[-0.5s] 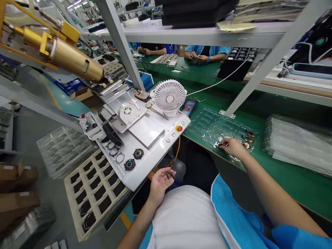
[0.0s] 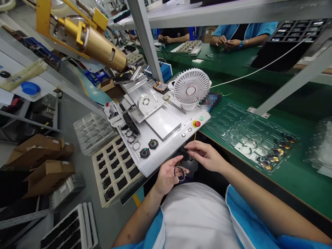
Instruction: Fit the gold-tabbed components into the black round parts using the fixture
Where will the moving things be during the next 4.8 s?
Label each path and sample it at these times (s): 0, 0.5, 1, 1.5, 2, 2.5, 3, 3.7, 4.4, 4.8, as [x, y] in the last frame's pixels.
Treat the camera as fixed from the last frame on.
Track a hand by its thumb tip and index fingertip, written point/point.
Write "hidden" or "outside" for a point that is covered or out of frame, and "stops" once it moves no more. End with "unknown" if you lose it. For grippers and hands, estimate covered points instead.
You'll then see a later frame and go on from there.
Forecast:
black round watch-case ring: [179, 173] [178, 173] [174, 174] [186, 179] [186, 181] [175, 168] stops
round gold-tabbed component: [188, 153] [179, 157] [174, 158] [180, 153] [182, 156] [182, 161] [175, 169] stops
left hand: [179, 181]/[183, 158] [177, 180]/[178, 155] [175, 182]/[173, 156] [193, 190]/[185, 160] [191, 193]/[183, 163] [181, 179]/[174, 161] [180, 181]/[172, 163] [180, 181]/[171, 164] [180, 181]/[170, 164] [179, 178]/[171, 163]
right hand: [189, 154]/[184, 153] [183, 157]/[183, 161] [174, 120]/[182, 119] [179, 155]/[178, 156] [180, 160]/[182, 157] [180, 162]/[185, 163] [174, 171]/[182, 166] [175, 171]/[181, 166] [170, 172]/[179, 168] [170, 170]/[180, 169]

